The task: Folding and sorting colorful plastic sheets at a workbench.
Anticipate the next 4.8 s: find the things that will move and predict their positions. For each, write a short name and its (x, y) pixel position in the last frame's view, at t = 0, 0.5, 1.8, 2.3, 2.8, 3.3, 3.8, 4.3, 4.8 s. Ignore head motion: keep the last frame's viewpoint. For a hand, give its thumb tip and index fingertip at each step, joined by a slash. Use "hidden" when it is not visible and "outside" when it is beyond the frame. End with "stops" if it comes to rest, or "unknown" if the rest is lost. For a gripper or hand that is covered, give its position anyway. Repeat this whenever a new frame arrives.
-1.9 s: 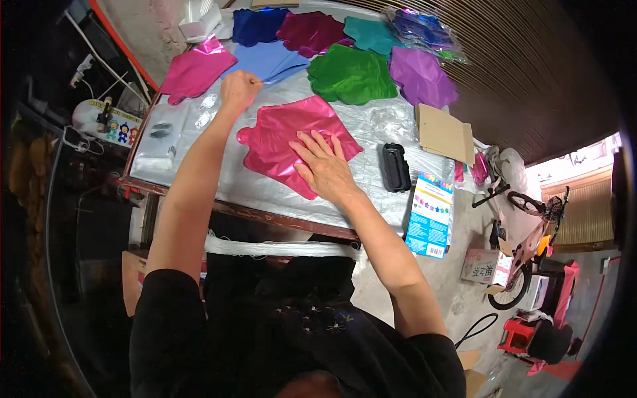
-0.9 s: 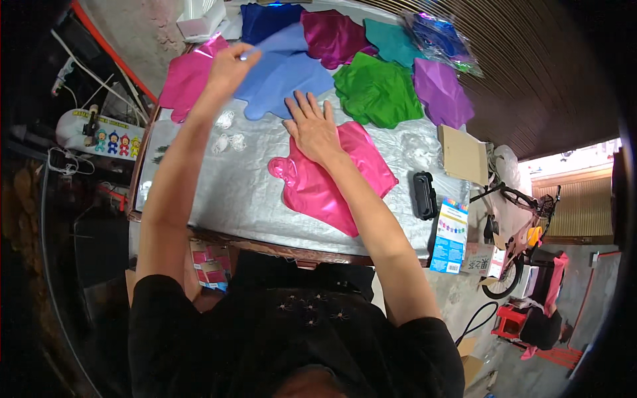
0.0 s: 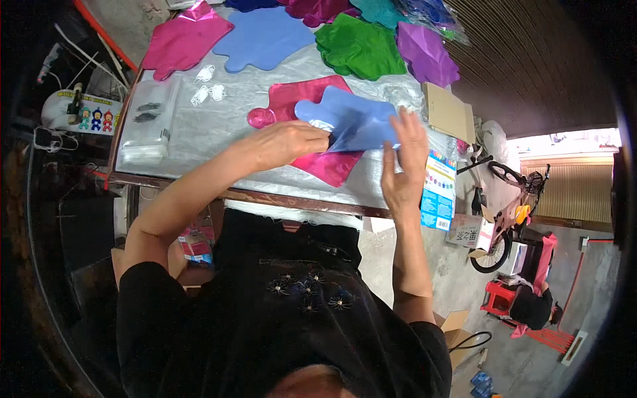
light blue foil sheet: (353, 121) (340, 138) (314, 124) (310, 126) (304, 144) stops
green foil sheet: (360, 48) (360, 48) (360, 48) (360, 48) (360, 48) (366, 50) (361, 45) (364, 47) (370, 38)
left hand: (311, 148)/(321, 148) (261, 134)/(278, 100) (258, 127)/(270, 94) (254, 127)/(269, 96) (344, 81)/(351, 75) (352, 67)/(346, 66) (355, 62)/(347, 64) (359, 53)/(353, 57) (364, 36)/(360, 37)
right hand: (386, 143)/(392, 117) (357, 162)/(378, 121) (361, 153)/(349, 142) (374, 153)/(365, 120) (385, 155)/(371, 122) (416, 128)/(408, 106) (387, 70)/(380, 52) (376, 79)/(372, 69) (355, 61)/(364, 49)

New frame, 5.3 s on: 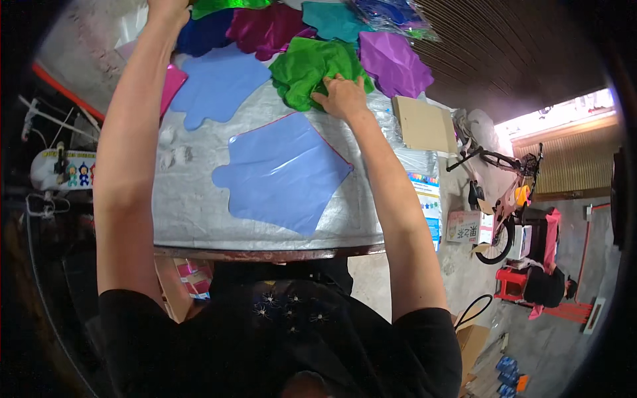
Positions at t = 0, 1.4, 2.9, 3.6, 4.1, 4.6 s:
green foil sheet: (227, 5) (292, 158) (286, 182) stops
light purple foil sheet: (395, 64) (395, 64) (397, 60) (392, 62) (394, 22) (327, 126)
left hand: outside (221, 179)/(224, 152) (389, 88)/(392, 84) (383, 72)/(377, 74) outside (280, 133)/(307, 136)
right hand: (314, 94)/(326, 78) (328, 156)/(328, 156) (404, 115)/(416, 99) (404, 115)/(416, 100) (383, 84)/(387, 77) (413, 112)/(368, 120)

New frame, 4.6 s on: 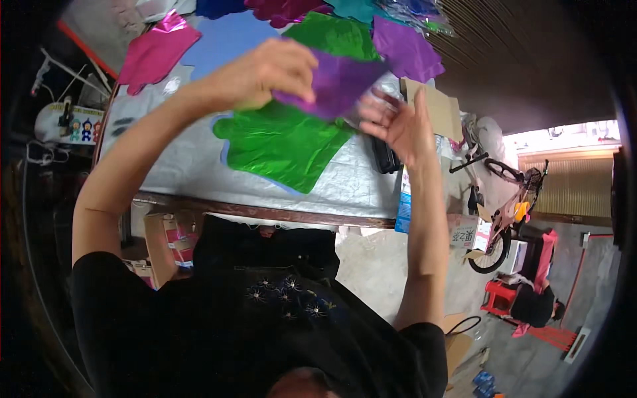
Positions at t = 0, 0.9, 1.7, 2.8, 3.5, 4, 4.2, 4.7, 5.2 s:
light purple foil sheet: (333, 84) (306, 135) (309, 133) (298, 129) stops
dark blue foil sheet: (219, 7) (219, 7) (219, 7) (219, 7) (219, 7) hidden hidden hidden (238, 1)
left hand: (286, 86)/(311, 91) (231, 126)/(232, 107) (224, 115)/(220, 113) (218, 111)/(218, 109) (211, 59)/(214, 53) (235, 14)/(237, 11) (228, 11)/(226, 11) (234, 3)/(221, 10) (227, 6)/(221, 7)
right hand: (422, 88)/(376, 92) (352, 140)/(351, 136) (357, 136)/(359, 137) (310, 157)/(318, 133) (356, 187)/(356, 183) (360, 194)/(361, 191) (360, 193)/(360, 190) (365, 197)/(366, 194) (345, 174)/(342, 164)

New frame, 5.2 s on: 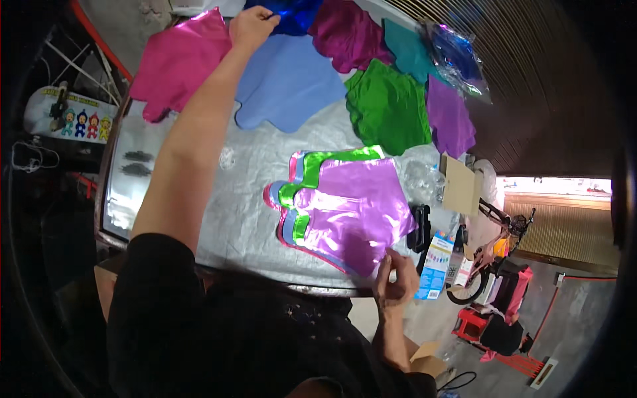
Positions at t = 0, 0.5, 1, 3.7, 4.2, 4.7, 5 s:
dark blue foil sheet: (287, 14) outside outside (358, 204) stops
left hand: (275, 18)/(266, 16) (279, 8)/(275, 5) unknown
right hand: (389, 257)/(389, 249) (287, 34)/(292, 20) (287, 34)/(292, 20) (400, 247)/(408, 229) (391, 242)/(384, 219) (390, 242)/(384, 216) unknown

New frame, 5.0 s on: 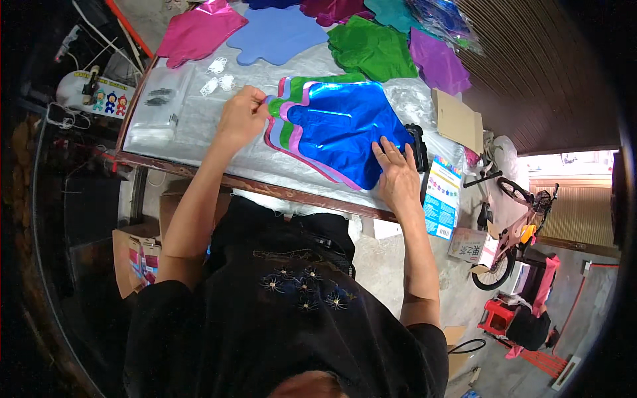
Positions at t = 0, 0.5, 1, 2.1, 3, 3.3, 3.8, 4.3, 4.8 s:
pink foil sheet: (266, 121) (267, 136) (246, 130) hidden hidden hidden hidden hidden hidden
light blue foil sheet: (276, 132) (276, 133) (252, 128) stops
green foil sheet: (298, 87) (298, 85) (281, 75) (271, 82) stops
light purple foil sheet: (296, 139) (295, 138) (272, 130) (264, 117) stops
dark blue foil sheet: (348, 126) (347, 126) (325, 119) (330, 100) stops
magenta foil sheet: (333, 10) (333, 10) (333, 10) outside outside outside outside (331, 131) (322, 124)
left hand: (264, 108)/(261, 96) (283, 108)/(268, 81) (274, 105)/(259, 76) (341, 17)/(339, 13) outside unknown

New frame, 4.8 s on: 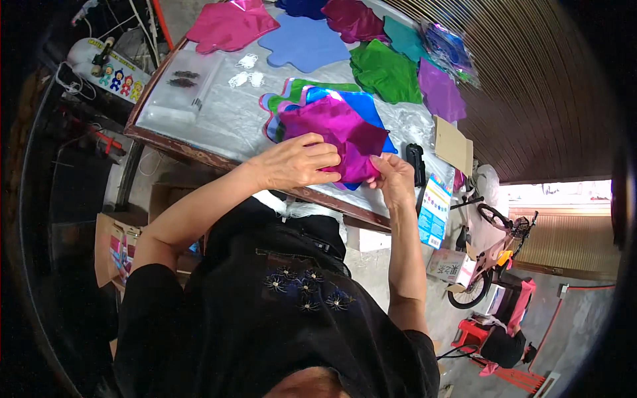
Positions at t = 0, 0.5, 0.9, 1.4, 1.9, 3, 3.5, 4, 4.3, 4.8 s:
teal foil sheet: (404, 39) (404, 39) (404, 39) (404, 39) (404, 39) (405, 41) (411, 53) (424, 81) (410, 135) (372, 148)
left hand: (319, 175)/(340, 174) (300, 169)/(309, 157) (311, 168)/(316, 153) (310, 165)/(315, 153) (380, 68)/(382, 66) (402, 52)/(394, 47) outside (394, 68)/(413, 75) (374, 136)/(384, 139) (324, 144)/(346, 142)
right hand: (376, 156)/(374, 159) (383, 164)/(383, 168) (378, 172)/(377, 176) (358, 186)/(366, 164) (432, 166)/(441, 146) (422, 72)/(421, 64) (402, 66)/(406, 62) (472, 93)/(432, 90) (446, 123)/(408, 130) (397, 157)/(393, 152)

